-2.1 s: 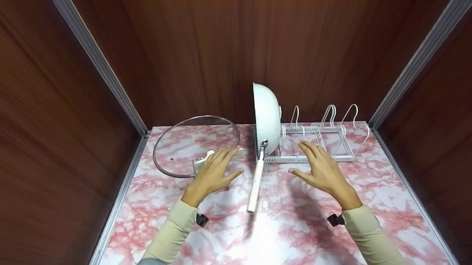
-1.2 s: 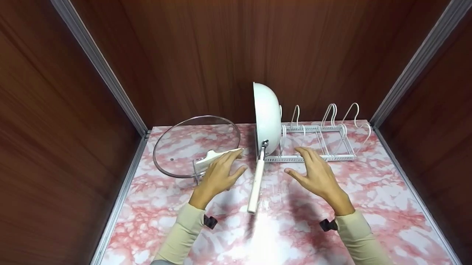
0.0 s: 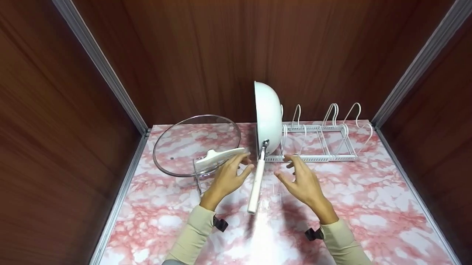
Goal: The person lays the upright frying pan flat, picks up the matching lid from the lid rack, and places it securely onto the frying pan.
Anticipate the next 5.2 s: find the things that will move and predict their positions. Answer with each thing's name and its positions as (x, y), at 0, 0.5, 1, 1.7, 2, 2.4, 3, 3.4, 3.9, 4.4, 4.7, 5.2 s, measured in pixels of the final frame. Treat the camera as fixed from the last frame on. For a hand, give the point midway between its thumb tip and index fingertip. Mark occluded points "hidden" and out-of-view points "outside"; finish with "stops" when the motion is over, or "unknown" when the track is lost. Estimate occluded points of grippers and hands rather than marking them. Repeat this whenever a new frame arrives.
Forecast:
left hand: (256, 157) (257, 156) (258, 156) (260, 158) (261, 159) (264, 160) (266, 160) (268, 162) (271, 163) stops
right hand: (282, 162) (275, 165) (269, 169) (264, 173) (263, 175) (260, 178) (257, 181) (254, 184) stops

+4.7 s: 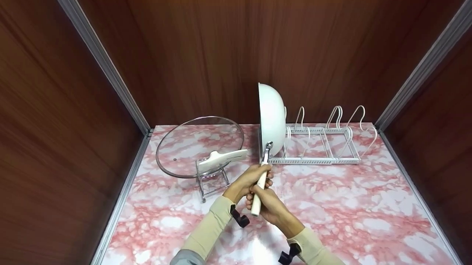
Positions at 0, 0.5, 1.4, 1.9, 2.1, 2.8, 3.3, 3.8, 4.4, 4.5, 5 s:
white frying pan with dark interior: (271, 122) (272, 122) (272, 122) (272, 121) (271, 120) (270, 118) (270, 117) (271, 110) stops

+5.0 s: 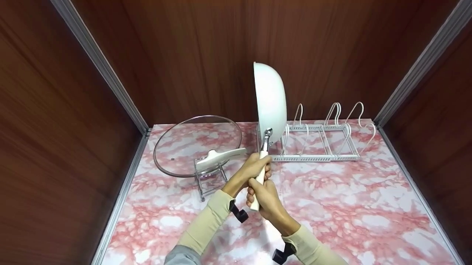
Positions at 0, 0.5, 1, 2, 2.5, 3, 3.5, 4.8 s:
white frying pan with dark interior: (270, 105) (271, 104) (274, 101) (277, 98) (279, 97) (280, 96) stops
left hand: (274, 159) (275, 159) (277, 159) (282, 162) (284, 161) (286, 162) stops
right hand: (253, 181) (254, 182) (256, 182) (259, 184) (261, 184) (263, 184) (263, 186) (265, 190)

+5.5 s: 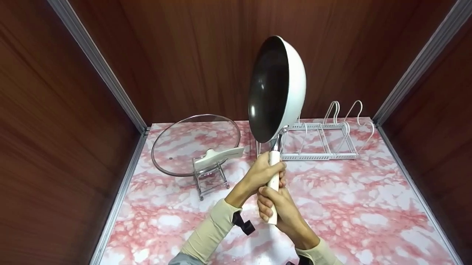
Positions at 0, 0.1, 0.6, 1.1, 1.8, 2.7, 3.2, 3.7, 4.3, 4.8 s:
white frying pan with dark interior: (277, 93) (277, 93) (275, 93) (274, 95) (275, 95) (278, 96) (281, 98) (282, 101) stops

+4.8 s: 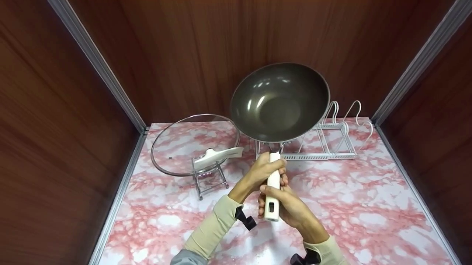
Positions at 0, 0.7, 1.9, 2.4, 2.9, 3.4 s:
white frying pan with dark interior: (280, 105) (283, 106) (287, 115) (289, 119) (291, 122) (293, 124)
left hand: (289, 162) (286, 164) (276, 172) (273, 175) (272, 177) (269, 179)
right hand: (265, 188) (292, 170) (339, 109) (337, 106) (331, 113) (332, 130)

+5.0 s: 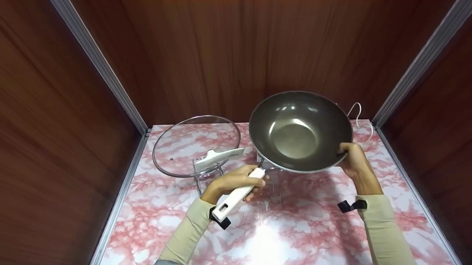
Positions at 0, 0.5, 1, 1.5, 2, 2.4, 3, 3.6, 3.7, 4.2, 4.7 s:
white frying pan with dark interior: (299, 133) (302, 134) (303, 135) (302, 137) (302, 138) (303, 139) (302, 140) (304, 145) (305, 147) (305, 150) (305, 153)
left hand: (269, 180) (262, 180) (254, 177) (246, 179) (241, 181) (237, 181) (236, 182) (232, 184) (231, 184) (229, 183) (226, 183)
right hand: (342, 146) (343, 149) (346, 154) (344, 157) (339, 158) (338, 158) (341, 146) (346, 142) (346, 146) (349, 157) (349, 164)

